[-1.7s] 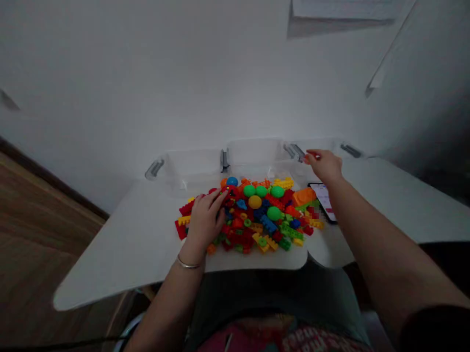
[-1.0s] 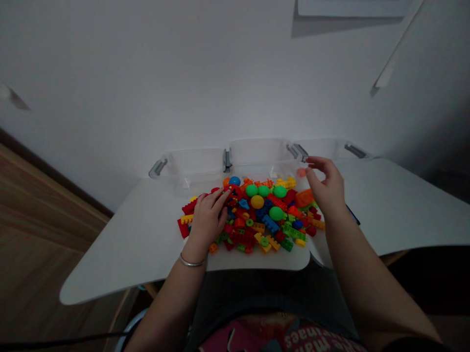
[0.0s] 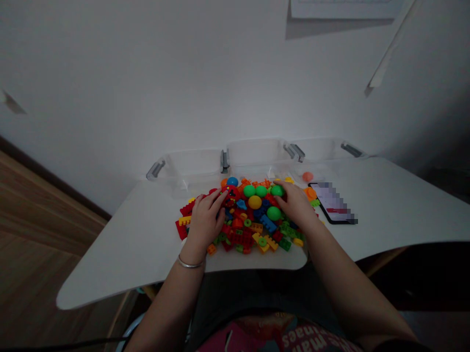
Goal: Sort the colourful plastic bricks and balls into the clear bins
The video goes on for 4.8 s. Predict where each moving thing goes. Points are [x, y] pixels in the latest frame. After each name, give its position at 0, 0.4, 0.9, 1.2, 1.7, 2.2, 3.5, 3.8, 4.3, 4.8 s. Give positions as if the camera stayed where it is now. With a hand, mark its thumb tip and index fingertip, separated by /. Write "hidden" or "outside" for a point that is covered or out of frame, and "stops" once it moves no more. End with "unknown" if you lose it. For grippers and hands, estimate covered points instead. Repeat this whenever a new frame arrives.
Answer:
green ball: [277, 191] [324, 149] [301, 167] [319, 169] stops
green ball: [273, 213] [273, 213] [273, 213] [273, 213] [273, 213] [270, 212] [314, 149] [304, 159] [335, 173] [335, 173]
left hand: [222, 208]/[228, 192] [215, 209]/[220, 192] stops
right hand: [276, 196]/[272, 182] [322, 152]/[329, 143] [308, 157]/[305, 159] [309, 159]/[307, 163] [289, 179]/[284, 172] [274, 218]/[267, 207] [314, 154]/[315, 143] [307, 159]/[305, 154] [306, 160]/[302, 161] [304, 164]/[306, 150]

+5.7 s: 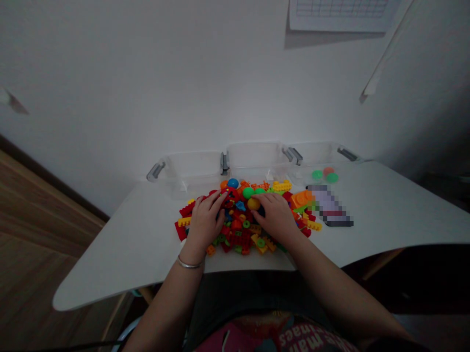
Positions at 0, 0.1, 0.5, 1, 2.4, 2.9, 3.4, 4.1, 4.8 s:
yellow ball: [253, 204] [254, 203] [283, 185] [314, 157] hidden [291, 178] stops
green ball: [259, 193] [259, 193] [259, 193] [259, 193] [259, 193] [257, 193] [258, 192] [307, 160] [298, 177]
right hand: [252, 210]/[250, 198] [253, 210]/[251, 199] [281, 191]/[287, 175] [312, 160]/[317, 150] [292, 163]/[292, 153] [253, 199]/[251, 186] [256, 196]/[251, 185] [306, 161]/[307, 154] [306, 163]/[303, 165]

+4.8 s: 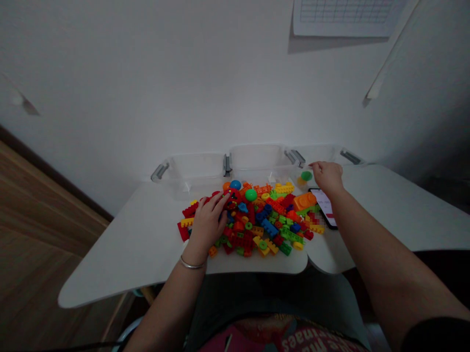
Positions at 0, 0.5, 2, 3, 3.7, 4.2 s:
green ball: [250, 195] [250, 195] [271, 182] [314, 177] stops
right hand: [315, 164]/[311, 166] [315, 160]/[313, 154] [268, 188]/[267, 178] [311, 165]/[308, 163] [307, 165]/[307, 155] [237, 204]/[235, 183]

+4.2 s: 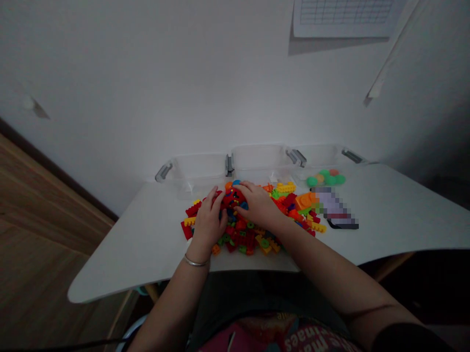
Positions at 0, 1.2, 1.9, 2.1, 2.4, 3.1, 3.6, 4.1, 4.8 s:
red plastic ring: [233, 198] [240, 188] [284, 164] [315, 150] [310, 162] [306, 178] stops
left hand: [223, 209]/[225, 192] [226, 209]/[226, 189] [223, 213]/[227, 196] [220, 214]/[225, 199] [218, 215]/[225, 203] [221, 215]/[228, 208] [226, 213]/[232, 208] stops
right hand: [235, 207]/[234, 187] [243, 196]/[240, 174] [280, 173]/[294, 150] [308, 155]/[328, 138] [306, 165]/[316, 153] [309, 165]/[308, 163] [272, 175]/[269, 164] [240, 186]/[235, 185] [239, 188]/[240, 184]

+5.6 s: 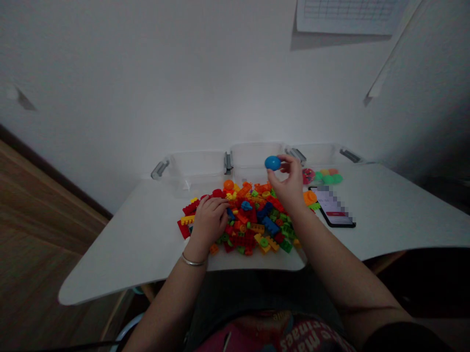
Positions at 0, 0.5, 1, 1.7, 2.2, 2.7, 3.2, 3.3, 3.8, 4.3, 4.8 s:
blue ball: [272, 163] [323, 158] [323, 166] [323, 180] stops
orange ball: [228, 185] [228, 185] [228, 185] [228, 185] [228, 185] [228, 185] [228, 185] [228, 185] [231, 188] [235, 192] [240, 196]
left hand: [225, 211]/[232, 208] [234, 222]/[237, 209] [247, 257]/[251, 216] [250, 248]/[252, 218] [249, 245]/[252, 217] [246, 238]/[250, 217] [248, 240]/[252, 217] [247, 232]/[251, 212] [233, 182]/[236, 181] [235, 184]/[236, 185] [244, 200]/[236, 184]
right hand: [271, 170]/[276, 154] [321, 161]/[322, 150] [313, 164]/[312, 156] [264, 233]/[258, 217] [251, 249]/[250, 229] [254, 240]/[249, 225] [252, 249]/[249, 234] [252, 248]/[249, 233] [258, 246]/[249, 233] [262, 244]/[255, 232] [266, 236]/[261, 219]

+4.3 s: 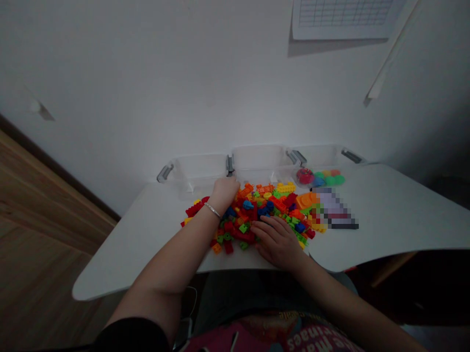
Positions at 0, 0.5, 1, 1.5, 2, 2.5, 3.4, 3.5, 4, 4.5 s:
orange ball: [234, 196] [237, 200] [257, 221] [321, 163] [311, 165] [312, 170] [313, 177] stops
large orange block: [308, 200] [308, 200] [308, 200] [308, 200] [308, 200] [308, 200] [297, 203] [297, 201] [307, 185] [297, 153]
left hand: [233, 188]/[235, 189] [240, 203]/[233, 189] [248, 225]/[244, 209] [207, 206]/[200, 193] [204, 207]/[203, 196] [204, 208]/[204, 197] stops
right hand: [256, 243]/[250, 232] [259, 236]/[254, 220] [256, 229]/[250, 214] [315, 166]/[322, 155] [313, 165]/[309, 163] [309, 176]/[306, 171] [308, 205]/[297, 194] [310, 205]/[298, 192] [308, 193]/[306, 179] [307, 153]/[300, 151]

